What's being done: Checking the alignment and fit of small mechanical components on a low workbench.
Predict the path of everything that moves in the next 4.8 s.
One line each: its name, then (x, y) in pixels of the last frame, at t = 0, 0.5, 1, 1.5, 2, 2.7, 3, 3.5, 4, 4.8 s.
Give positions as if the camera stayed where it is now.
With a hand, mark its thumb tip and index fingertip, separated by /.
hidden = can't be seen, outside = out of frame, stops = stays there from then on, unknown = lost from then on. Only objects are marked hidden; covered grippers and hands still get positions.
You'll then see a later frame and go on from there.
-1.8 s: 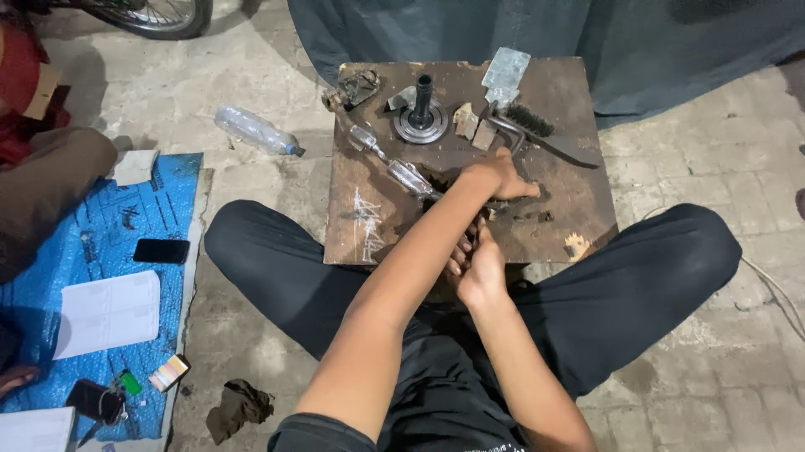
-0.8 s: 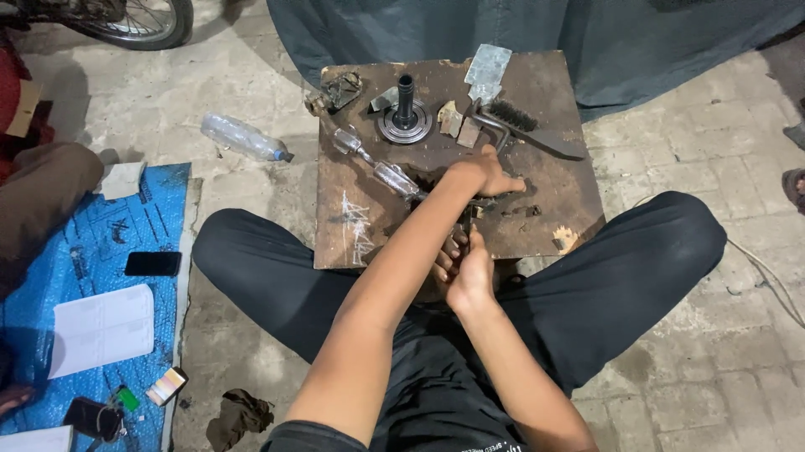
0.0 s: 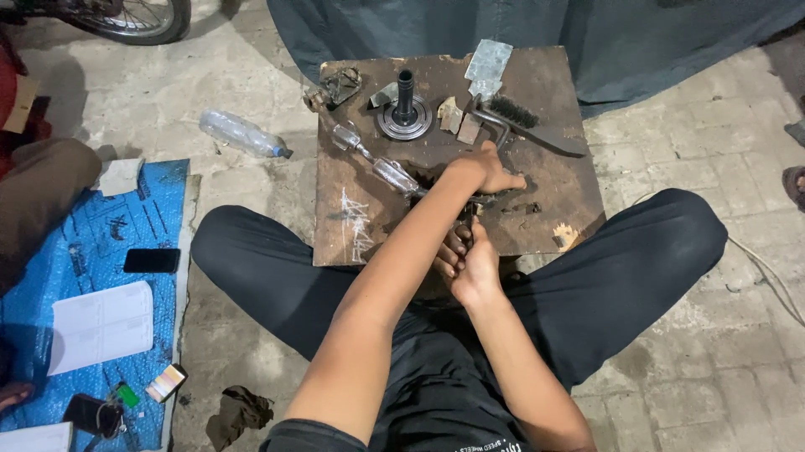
flat metal file: (473, 220) (468, 217) (466, 223) (492, 223) (498, 231) (500, 222) stops
right hand: (478, 217)/(473, 236) (471, 217)/(468, 238) (471, 220)/(469, 240) (497, 220)/(487, 254) (495, 234)/(497, 232) (491, 221)/(483, 225) stops

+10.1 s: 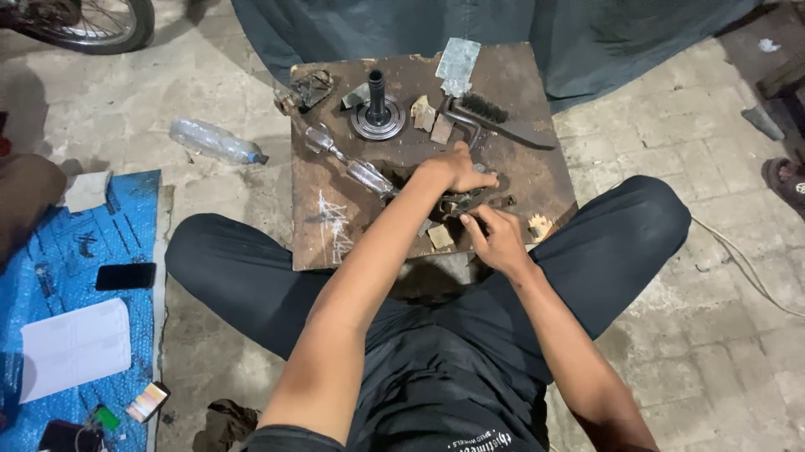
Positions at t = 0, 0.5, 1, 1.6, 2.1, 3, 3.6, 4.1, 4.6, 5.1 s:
right hand: (465, 213)/(467, 221) (471, 209)/(474, 219) (468, 210)/(472, 219) (478, 204)/(475, 209) stops

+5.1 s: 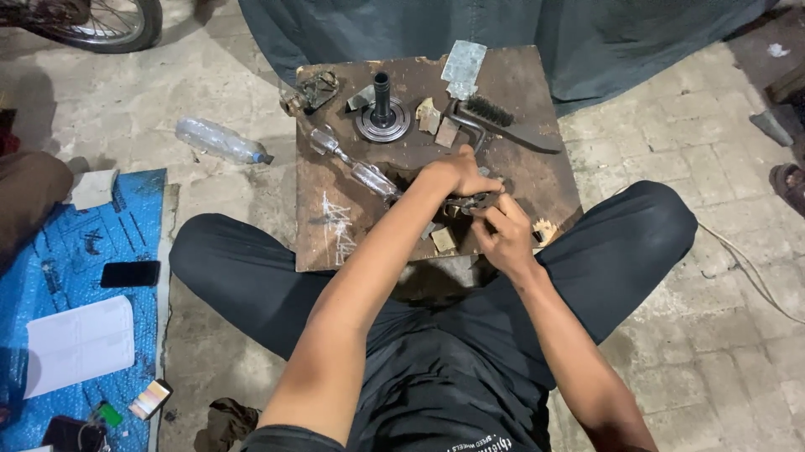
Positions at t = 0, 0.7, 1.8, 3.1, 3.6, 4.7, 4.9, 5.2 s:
right hand: (477, 209)/(471, 217) (471, 216)/(466, 224) (470, 210)/(465, 215) (471, 209)/(467, 213) (462, 208)/(463, 214) (462, 207)/(462, 214) (463, 207)/(464, 214) (460, 216)/(462, 224)

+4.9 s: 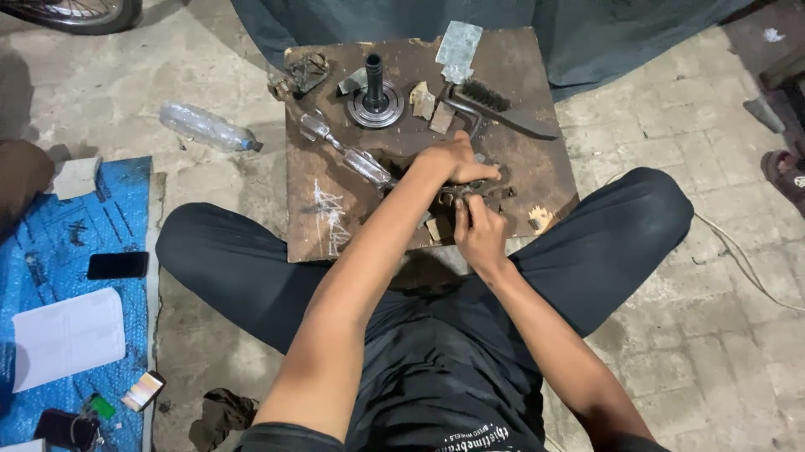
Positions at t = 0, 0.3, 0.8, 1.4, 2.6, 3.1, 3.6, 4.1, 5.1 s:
flat metal file: (464, 200) (460, 207) (477, 206) (482, 199) (474, 192) (472, 190) (469, 190) (471, 189) (476, 185)
right hand: (461, 196)/(461, 204) (458, 205)/(460, 214) (472, 204)/(470, 209) (482, 198)/(477, 200) (475, 192)/(480, 202) (478, 196)/(476, 197) (474, 195)/(472, 199) (478, 194)/(477, 208) (475, 199)/(475, 206)

